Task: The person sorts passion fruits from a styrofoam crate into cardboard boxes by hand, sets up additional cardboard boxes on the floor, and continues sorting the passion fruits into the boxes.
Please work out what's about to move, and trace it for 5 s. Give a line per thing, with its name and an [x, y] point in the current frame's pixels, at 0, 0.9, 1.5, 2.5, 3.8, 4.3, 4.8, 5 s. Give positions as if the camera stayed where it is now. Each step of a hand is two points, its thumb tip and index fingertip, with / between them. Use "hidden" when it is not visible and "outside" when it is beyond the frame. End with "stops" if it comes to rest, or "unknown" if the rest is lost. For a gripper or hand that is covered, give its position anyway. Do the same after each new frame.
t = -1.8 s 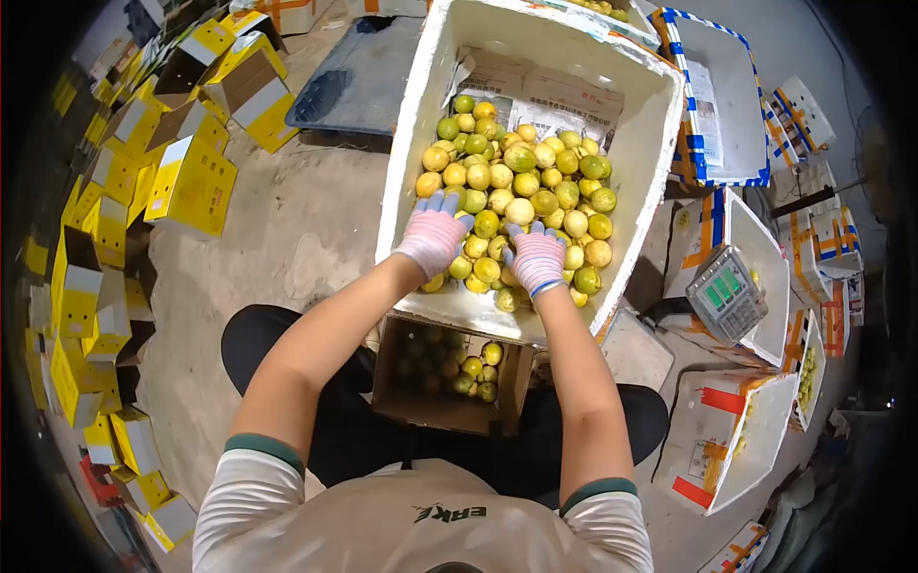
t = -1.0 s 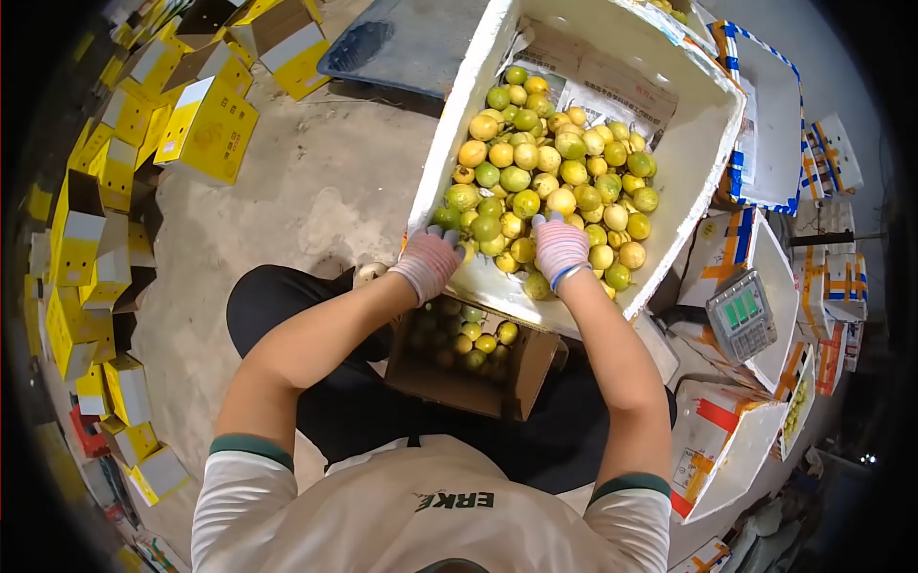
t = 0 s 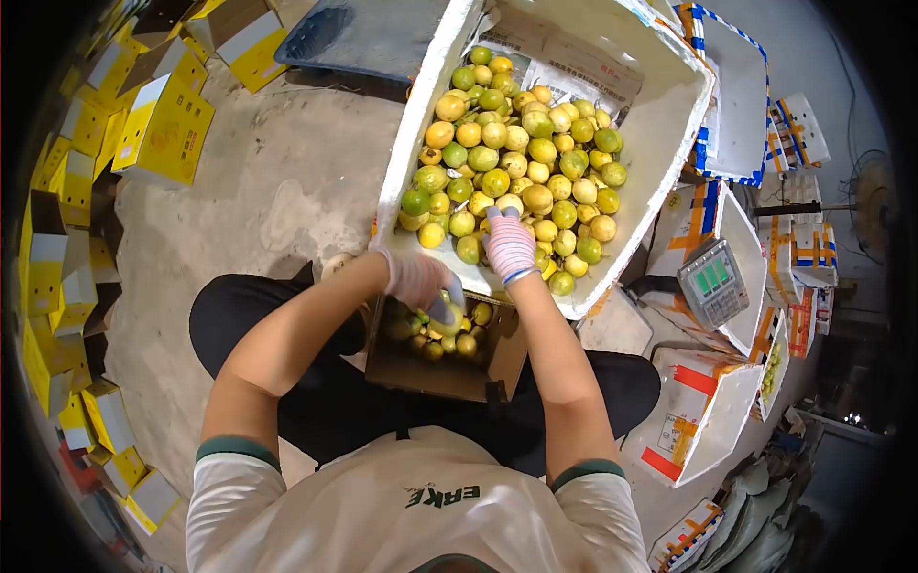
green passion fruit: hidden hidden hidden [560, 296] [758, 427] hidden hidden hidden
golden passion fruit: hidden hidden hidden [547, 326] [749, 419] hidden hidden hidden
orange-yellow passion fruit: hidden hidden hidden hidden [575, 253] [657, 374] [738, 422] [764, 440]
left hand: [443, 327]/[455, 307] [441, 275]/[453, 251] [474, 219]/[480, 197] [463, 218]/[482, 200] [573, 279]/[574, 233] [635, 409]/[670, 345] [595, 385]/[605, 353] [573, 365]/[573, 342]
right hand: [486, 238]/[492, 214] [481, 328]/[473, 297] [536, 255]/[534, 253] [581, 303]/[550, 290] [755, 416]/[748, 400] [678, 384]/[651, 345] [730, 436]/[725, 416] [748, 399]/[745, 379]

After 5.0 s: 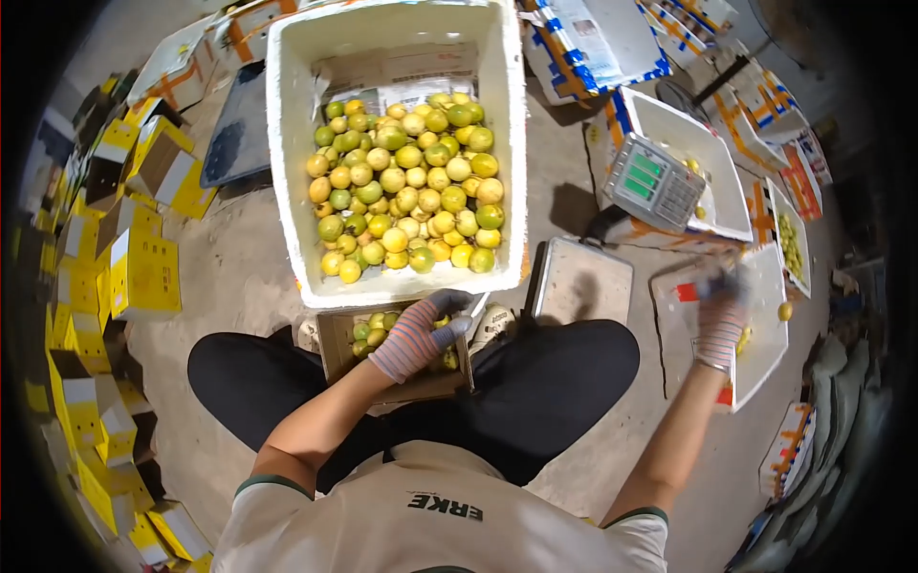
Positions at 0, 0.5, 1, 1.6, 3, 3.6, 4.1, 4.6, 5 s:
green passion fruit: hidden hidden hidden [456, 187] [674, 307] hidden hidden hidden hidden
orange-yellow passion fruit: hidden hidden hidden [484, 172] [702, 323] hidden hidden hidden hidden
pale yellow passion fruit: hidden hidden hidden [486, 202] [681, 341] hidden hidden hidden hidden
green passion fruit: hidden hidden hidden hidden [420, 231] [578, 324] [801, 307] hidden hidden
left hand: [470, 325]/[471, 305] [408, 242]/[402, 224] [393, 166]/[390, 141] [452, 199]/[437, 184] [430, 245]/[462, 229] [563, 317]/[548, 263] [494, 356]/[499, 328] [378, 257]/[370, 234] [399, 256]/[389, 233]
right hand: [738, 276]/[726, 256] [472, 197]/[472, 187] [450, 221]/[455, 204] [504, 157]/[463, 174] [717, 337]/[697, 310] [603, 323]/[571, 294] [776, 280]/[768, 265] [414, 219]/[429, 185] [415, 225]/[418, 194]

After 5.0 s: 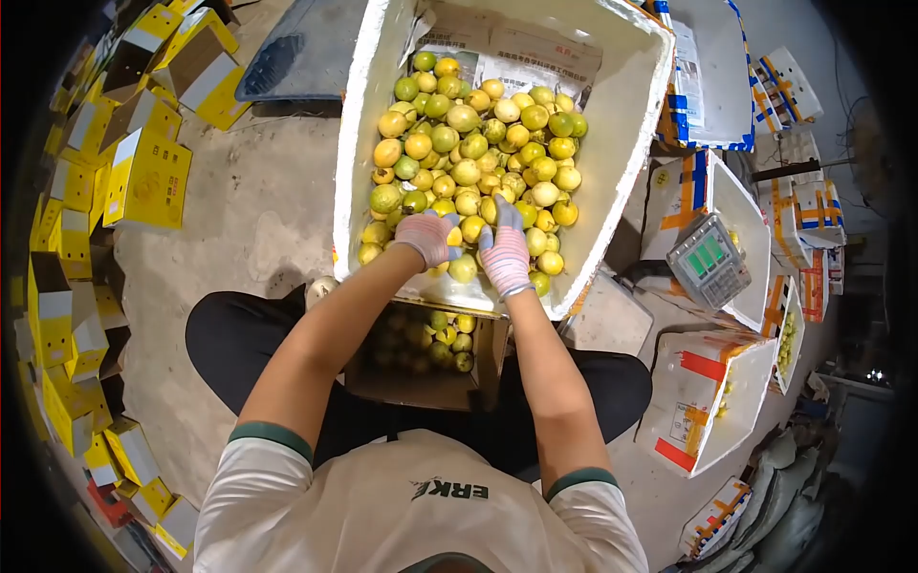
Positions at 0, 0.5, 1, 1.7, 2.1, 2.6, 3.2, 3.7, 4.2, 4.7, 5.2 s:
dark green passion fruit: hidden [384, 264] [383, 353] hidden hidden hidden hidden hidden hidden hidden hidden
pale yellow passion fruit: hidden hidden hidden hidden hidden hidden [493, 261] [436, 305] hidden hidden hidden
large yellow-green passion fruit: hidden hidden hidden hidden hidden hidden [538, 280] [442, 252] [352, 227] [330, 205] [330, 211]
yellow passion fruit: hidden hidden hidden hidden hidden hidden hidden hidden hidden [471, 211] [415, 319]
yellow-green passion fruit: hidden hidden hidden hidden hidden hidden hidden hidden hidden [474, 246] [424, 344]
left hand: [458, 256]/[451, 224] [370, 205]/[420, 212] [404, 332]/[405, 290] [391, 255]/[394, 242] [395, 268]/[394, 240] [423, 337]/[424, 313] [435, 271]/[442, 267] [439, 285]/[446, 267] [352, 188]/[367, 205] [319, 167]/[338, 170] [314, 168]/[340, 175]
right hand: [486, 229]/[501, 197] [481, 219]/[496, 188] [482, 258]/[487, 241] [425, 262]/[433, 252] [472, 251]/[481, 225] [444, 282]/[466, 246] [575, 275]/[512, 249] [440, 334]/[439, 305] [462, 235]/[472, 226] [489, 194]/[460, 212] [422, 296]/[413, 304]

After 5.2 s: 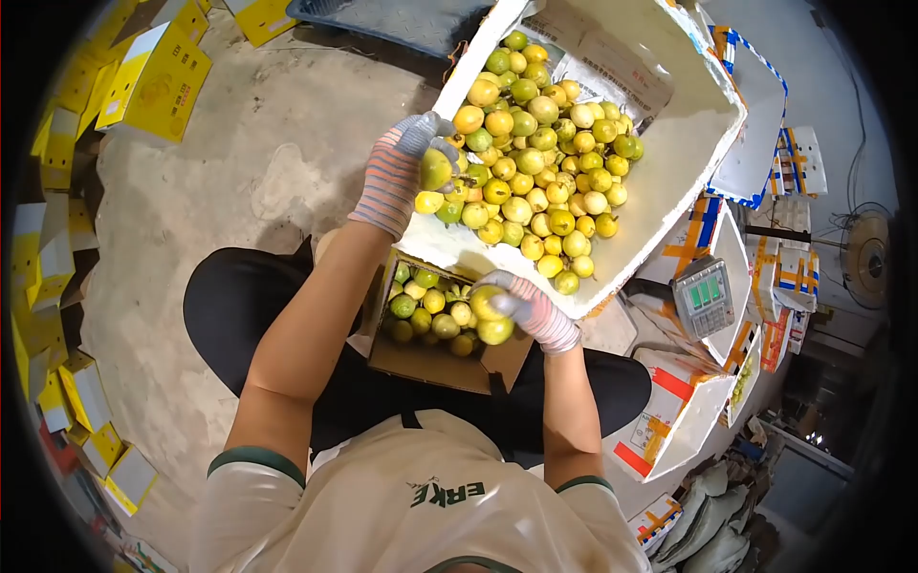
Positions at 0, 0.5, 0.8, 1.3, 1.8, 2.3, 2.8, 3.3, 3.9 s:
large yellow-green passion fruit: [433, 168] [424, 149] [442, 157] [638, 374] hidden hidden hidden hidden hidden
large yellow passion fruit: hidden hidden [520, 206] [655, 386] hidden hidden hidden hidden hidden
blemished yellow passion fruit: hidden hidden [512, 253] [630, 407] hidden hidden hidden hidden hidden
golden passion fruit: hidden hidden hidden hidden hidden hidden [500, 243] [475, 248] [454, 227]
yellow passion fruit: hidden hidden hidden hidden hidden hidden hidden [493, 220] [459, 196]
left hand: [437, 116]/[450, 131] [418, 100]/[435, 107] [436, 114]/[453, 118] [537, 299]/[538, 271] [518, 300]/[522, 290] [522, 275]/[517, 261] [500, 208]/[502, 220] [494, 197]/[492, 211] [442, 173]/[476, 192]
right hand: [512, 281]/[482, 284] [450, 175]/[444, 150] [556, 205]/[496, 191] [671, 400]/[663, 380] [692, 348]/[691, 329] [556, 240]/[582, 218] [517, 255]/[536, 216] [522, 201]/[520, 193] [498, 182]/[508, 169]

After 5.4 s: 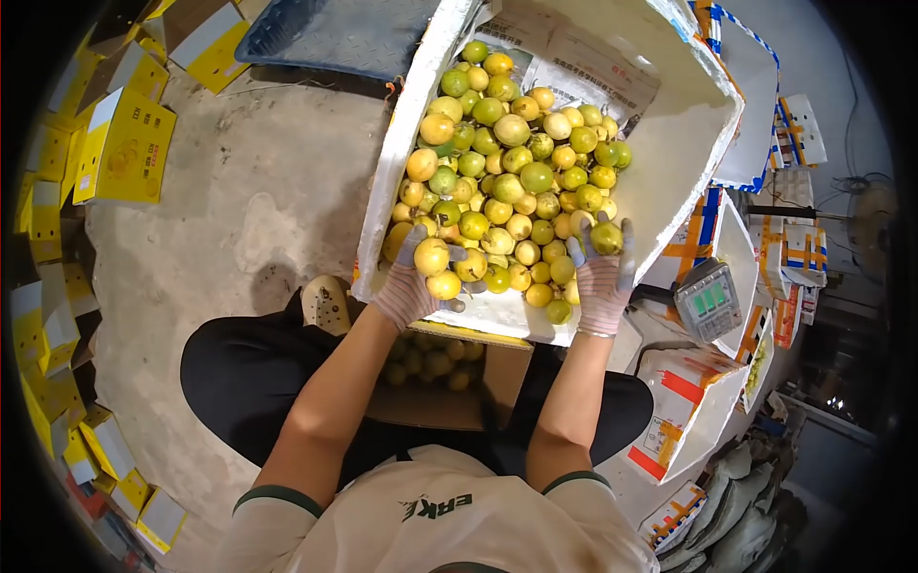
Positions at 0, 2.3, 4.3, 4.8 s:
golden passion fruit: [443, 284] [752, 460] hidden hidden
yellow passion fruit: [432, 256] [747, 450] hidden hidden
left hand: [416, 221]/[470, 245] [568, 448]/[584, 422] [470, 385]/[464, 342] [448, 301]/[446, 277]
right hand: [620, 243]/[612, 219] [729, 435]/[739, 428] [527, 358]/[515, 343] [529, 304]/[543, 287]

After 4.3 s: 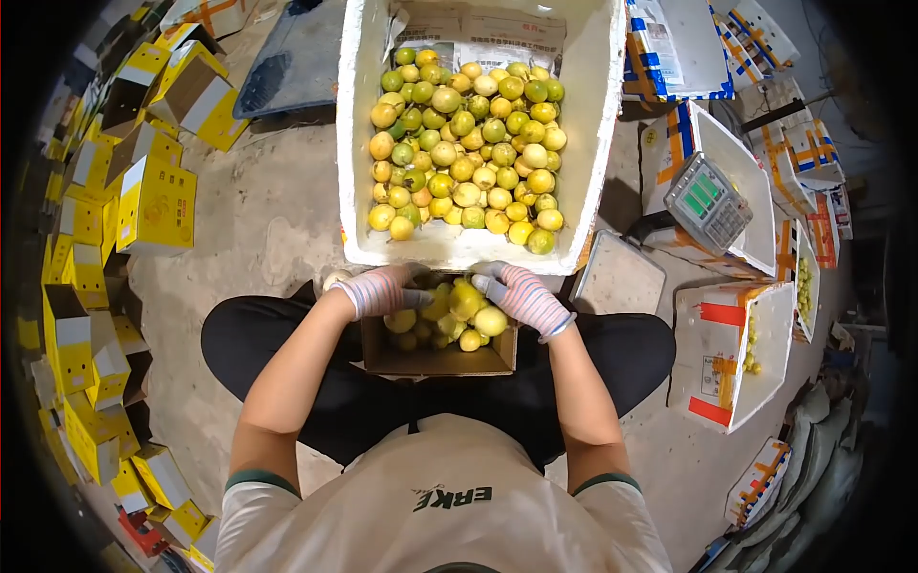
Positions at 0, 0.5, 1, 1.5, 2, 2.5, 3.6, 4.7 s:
golden passion fruit: hidden hidden [415, 232] [396, 253] [387, 249] [414, 332] hidden hidden
bright yellow passion fruit: hidden hidden hidden [411, 226] [402, 217] [440, 319] hidden hidden
left hand: [434, 294]/[432, 266] [420, 242]/[416, 224] [415, 205]/[428, 213] [401, 208]/[416, 215] [381, 206]/[413, 210] [442, 313]/[455, 311] [410, 231]/[392, 197] [414, 233]/[403, 206]
right hand: [491, 266]/[484, 261] [506, 238]/[516, 221] [460, 211]/[460, 201] [455, 204]/[462, 189] [437, 201]/[452, 166] [470, 196]/[476, 187] [466, 181]/[475, 169] [748, 280]/[743, 269]

